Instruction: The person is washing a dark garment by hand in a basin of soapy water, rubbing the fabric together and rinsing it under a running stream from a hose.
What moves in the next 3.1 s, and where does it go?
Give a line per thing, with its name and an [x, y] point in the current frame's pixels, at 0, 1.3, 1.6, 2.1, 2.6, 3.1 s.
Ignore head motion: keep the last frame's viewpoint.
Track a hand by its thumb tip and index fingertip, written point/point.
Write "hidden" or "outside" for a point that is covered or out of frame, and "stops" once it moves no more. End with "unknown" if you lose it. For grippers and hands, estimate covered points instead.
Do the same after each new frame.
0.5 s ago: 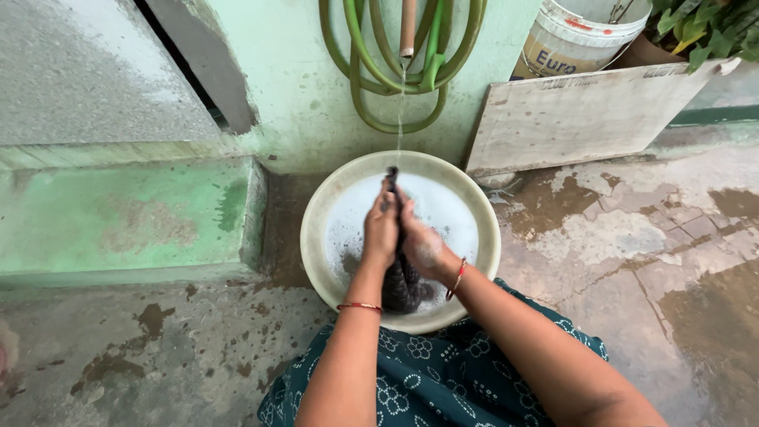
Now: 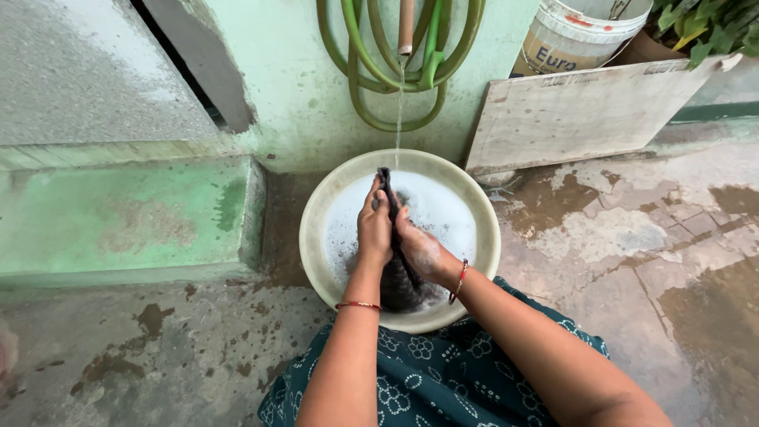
left hand: [381, 189]/[382, 174] [416, 209]/[415, 196] [394, 193]/[399, 181] [426, 207]/[424, 191] [423, 209]/[428, 195] [409, 202]/[418, 188]
right hand: [407, 208]/[388, 193] [431, 187]/[420, 171] [411, 199]/[399, 184] [441, 175]/[416, 176] [446, 170]/[432, 159] [429, 179]/[418, 178]

